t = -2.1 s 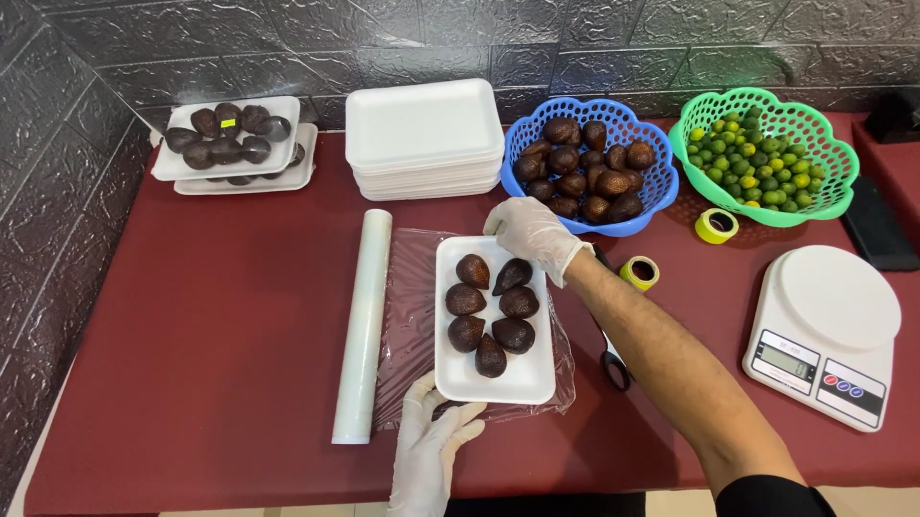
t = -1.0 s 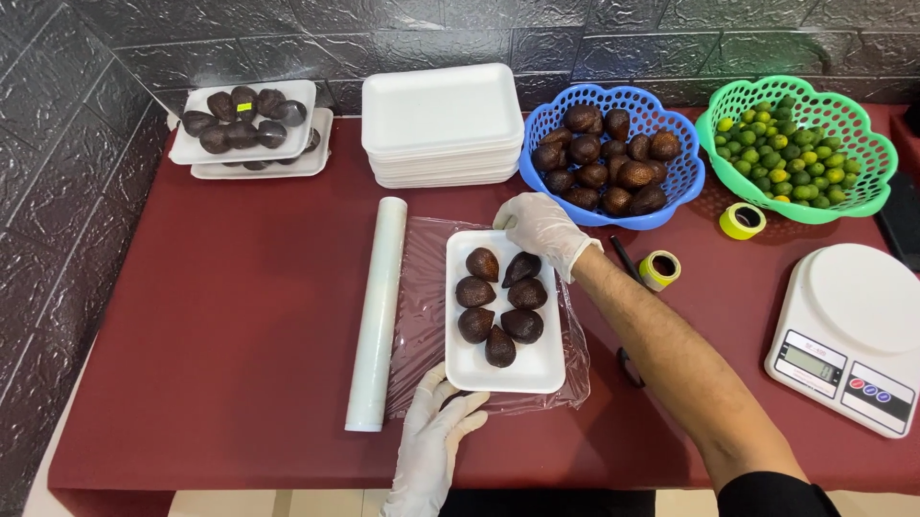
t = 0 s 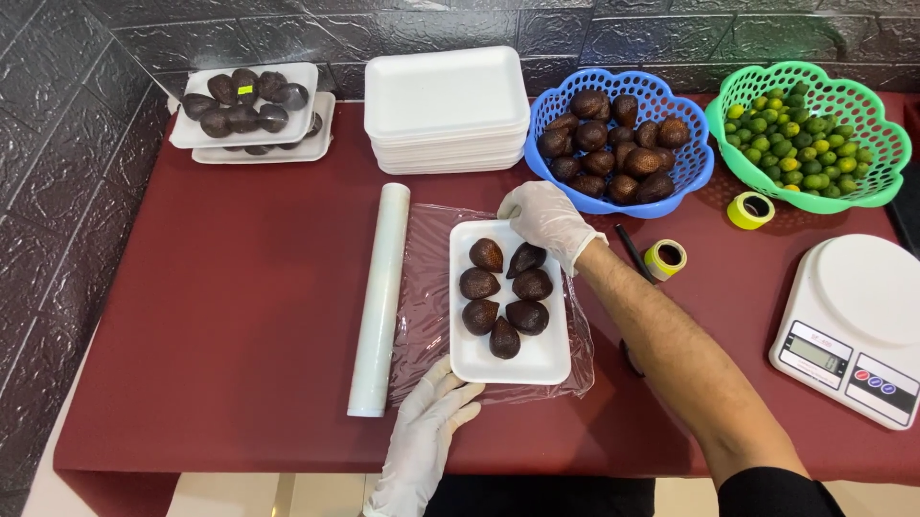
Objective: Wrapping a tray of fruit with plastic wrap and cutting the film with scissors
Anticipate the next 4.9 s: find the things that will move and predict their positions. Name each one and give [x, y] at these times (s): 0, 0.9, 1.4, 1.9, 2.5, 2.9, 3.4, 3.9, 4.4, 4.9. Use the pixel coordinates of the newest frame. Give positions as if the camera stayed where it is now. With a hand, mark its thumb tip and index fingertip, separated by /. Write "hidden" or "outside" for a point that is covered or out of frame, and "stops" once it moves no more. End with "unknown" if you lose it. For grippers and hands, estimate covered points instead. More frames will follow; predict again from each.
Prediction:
white foam tray of seven brown fruits: [509, 302] [507, 302] [507, 301] [469, 302] [457, 302] stops
roll of plastic wrap: [381, 299] [382, 298] [376, 296] [339, 292] [335, 283] [365, 282] [411, 282] [442, 283] [450, 282] [488, 280]
left hand: [469, 391]/[462, 354] [406, 302]/[359, 255] [395, 299]/[357, 266] [356, 293]/[321, 265] [349, 277]/[315, 245] [397, 272]/[356, 250] [434, 283]/[395, 245] [376, 274]/[381, 260] [401, 282]/[406, 286] [401, 284]/[406, 293]
right hand: [528, 218]/[502, 224] [562, 308]/[564, 278] [562, 309]/[560, 281] [523, 309]/[521, 284] [511, 309]/[512, 284] [507, 281]/[506, 268] [404, 244]/[429, 230] [417, 254]/[443, 237] [430, 254]/[444, 243] [460, 252]/[481, 238]

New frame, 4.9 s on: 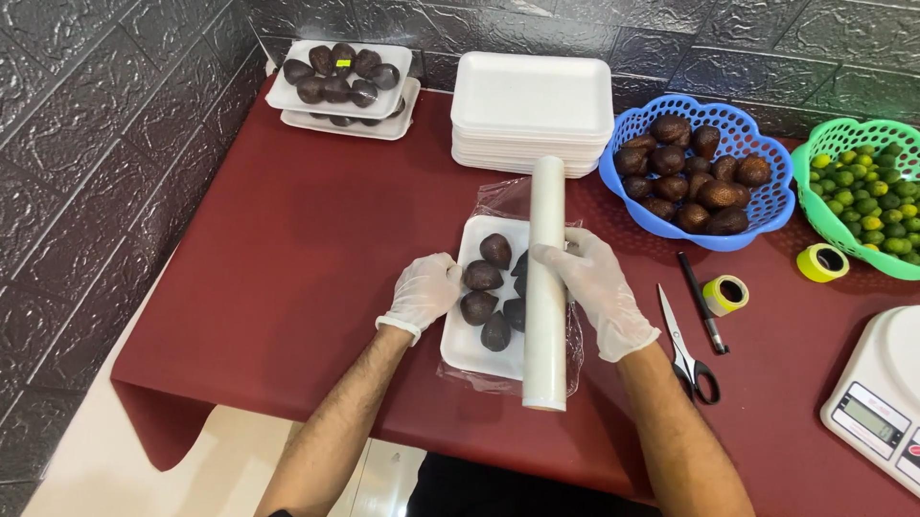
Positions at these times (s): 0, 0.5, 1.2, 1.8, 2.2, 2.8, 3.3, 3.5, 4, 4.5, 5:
white foam tray of seven brown fruits: [500, 297] [503, 297] [503, 298] [476, 293] stops
roll of plastic wrap: [546, 280] [576, 291] [598, 295] [586, 303] stops
left hand: [456, 270]/[457, 281] [454, 268]/[454, 278] [451, 269]/[449, 278] [427, 265]/[425, 276] [440, 255]/[433, 244] [551, 285]/[553, 238] [544, 287]/[543, 250] [544, 288]/[548, 248] [546, 286]/[552, 244] [545, 301]/[548, 267] [542, 306]/[552, 266]
right hand: [527, 247]/[546, 239] [545, 266]/[572, 258] [573, 252]/[586, 262] [570, 256]/[582, 267] [569, 268]/[602, 269] [569, 268]/[616, 239] [568, 271]/[601, 229] [572, 264]/[599, 230] stops

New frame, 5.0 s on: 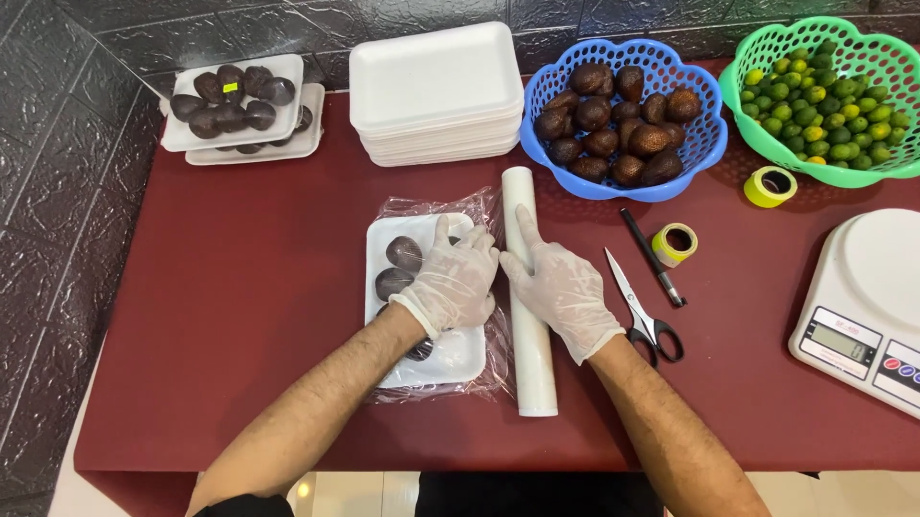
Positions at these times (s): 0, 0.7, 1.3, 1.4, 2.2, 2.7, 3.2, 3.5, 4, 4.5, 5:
black-handled scissors: [640, 313] [640, 313] [640, 313] [640, 313] [639, 320] [640, 347] [573, 463] [536, 489] [536, 475] [534, 467] [531, 458]
left hand: [490, 297]/[494, 252] [501, 354]/[492, 328] [506, 370]/[495, 327] [507, 370]/[496, 323] [525, 380]/[518, 315] [524, 375]/[526, 301] [502, 401]/[531, 302] [506, 402]/[530, 302] [502, 404]/[532, 301] stops
right hand: [506, 258]/[522, 209] [506, 269]/[507, 232] [508, 281]/[513, 240] [515, 281]/[518, 247] [637, 345]/[631, 317] [646, 388]/[651, 334] outside/[562, 456] outside/[533, 484] outside/[531, 460] outside/[527, 451] [532, 495]/[534, 455]

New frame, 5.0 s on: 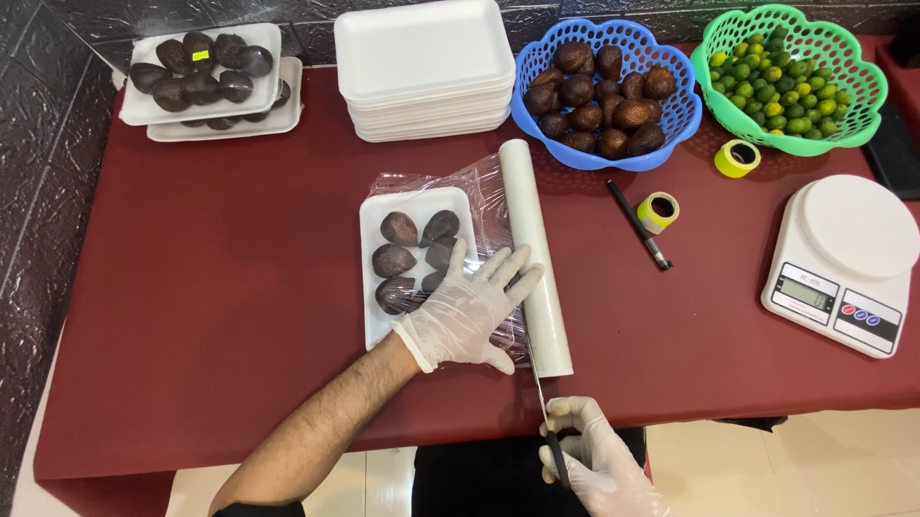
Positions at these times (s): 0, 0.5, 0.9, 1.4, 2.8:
black-handled scissors: [546, 416] [547, 407] [546, 393] [544, 385] [543, 349]
left hand: [506, 373]/[537, 268] [508, 373]/[540, 267] [509, 374]/[540, 267] [508, 372]/[539, 268] [507, 325]/[537, 265]
right hand: [548, 453]/[546, 416] [547, 435]/[560, 415] [549, 422]/[566, 405] [545, 410]/[560, 389] [542, 364]/[561, 354]

